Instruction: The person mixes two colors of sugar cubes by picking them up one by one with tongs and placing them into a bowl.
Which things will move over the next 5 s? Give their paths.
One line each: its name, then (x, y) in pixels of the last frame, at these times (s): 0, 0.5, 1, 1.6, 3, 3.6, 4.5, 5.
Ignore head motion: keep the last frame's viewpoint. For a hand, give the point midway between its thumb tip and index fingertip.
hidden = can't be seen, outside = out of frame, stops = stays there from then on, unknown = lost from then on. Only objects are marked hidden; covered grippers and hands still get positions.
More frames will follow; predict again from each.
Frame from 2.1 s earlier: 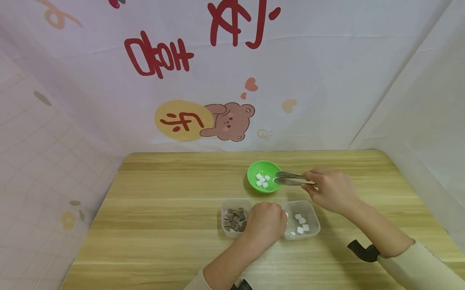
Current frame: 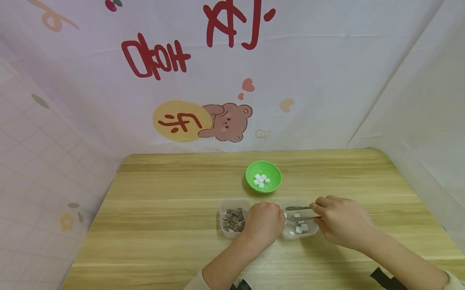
metal tongs: (307, 213) (304, 213) (304, 212) (313, 205) (300, 181) (311, 189) (311, 210) (304, 216)
white sugar cube: hidden hidden (286, 214) (290, 203) (266, 183) stops
right hand: (318, 216) (316, 218) (316, 218) (325, 208) (307, 186) (317, 192) (321, 213) (312, 220)

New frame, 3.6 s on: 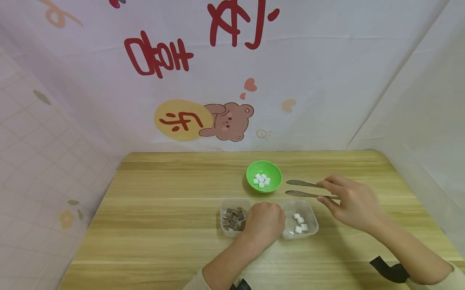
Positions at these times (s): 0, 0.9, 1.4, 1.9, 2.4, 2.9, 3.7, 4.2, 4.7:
metal tongs: (312, 189) (312, 210) (305, 217) (304, 218) (307, 214) (313, 203) (294, 181) (300, 183) (314, 187)
white sugar cube: hidden hidden hidden hidden (287, 216) (289, 202) (271, 178) stops
right hand: (318, 193) (321, 213) (312, 220) (312, 222) (317, 218) (322, 206) (302, 185) (308, 186) (322, 191)

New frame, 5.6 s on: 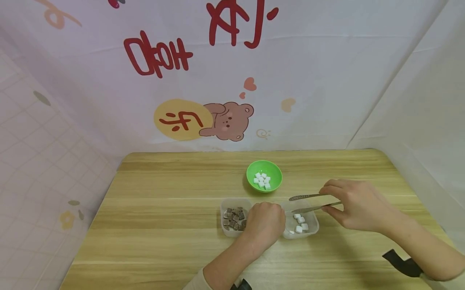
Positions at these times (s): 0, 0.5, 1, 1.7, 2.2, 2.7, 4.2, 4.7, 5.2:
metal tongs: (315, 201) (316, 209) (308, 217) (309, 218) (317, 208) (307, 180) (319, 199) (316, 210) (310, 219)
white sugar cube: (299, 229) (299, 229) (297, 228) (295, 226) (296, 212) (283, 179) hidden hidden hidden
right hand: (325, 204) (326, 210) (326, 218) (325, 220) (328, 210) (316, 184) (329, 201) (333, 212) (332, 217)

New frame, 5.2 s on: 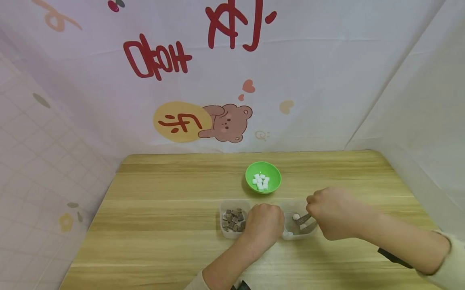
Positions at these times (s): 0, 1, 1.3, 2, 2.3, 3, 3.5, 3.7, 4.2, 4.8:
metal tongs: (309, 220) (308, 219) (312, 214) (313, 193) (300, 178) (284, 177) (301, 184) (306, 190) (316, 204) (308, 215)
white sugar cube: (302, 227) (299, 224) (296, 218) (289, 193) (277, 176) hidden hidden hidden hidden hidden
right hand: (330, 218) (327, 218) (326, 217) (320, 196) (308, 182) (292, 180) (308, 186) (313, 191) (325, 206) (330, 216)

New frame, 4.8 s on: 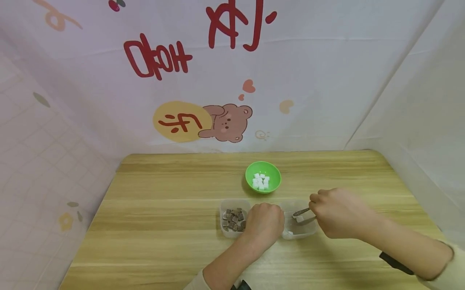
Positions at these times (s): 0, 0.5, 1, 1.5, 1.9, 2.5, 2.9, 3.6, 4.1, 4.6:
metal tongs: (308, 214) (304, 220) (306, 219) (310, 210) (310, 195) (296, 178) (292, 178) (306, 180) (319, 190) (318, 204)
white sugar cube: (299, 218) (299, 218) (295, 222) (291, 212) (286, 193) (275, 174) hidden hidden hidden hidden
right hand: (329, 216) (325, 220) (327, 219) (320, 213) (320, 197) (304, 181) (300, 182) (315, 183) (328, 191) (327, 204)

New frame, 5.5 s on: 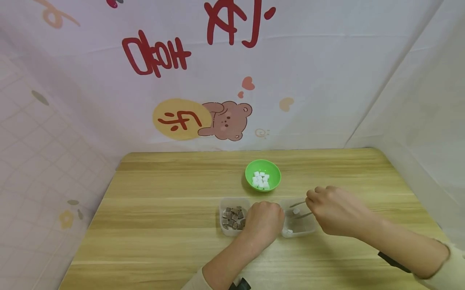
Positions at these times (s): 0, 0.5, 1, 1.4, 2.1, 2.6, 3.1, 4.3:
metal tongs: (304, 209) (301, 210) (301, 209) (306, 206) (311, 191) (299, 175) (296, 172) (316, 196)
white sugar cube: (296, 210) (296, 210) (294, 211) (292, 210) (288, 192) (277, 172) (270, 180) (270, 180)
right hand: (328, 210) (324, 212) (325, 209) (320, 210) (321, 195) (307, 180) (303, 177) (324, 196)

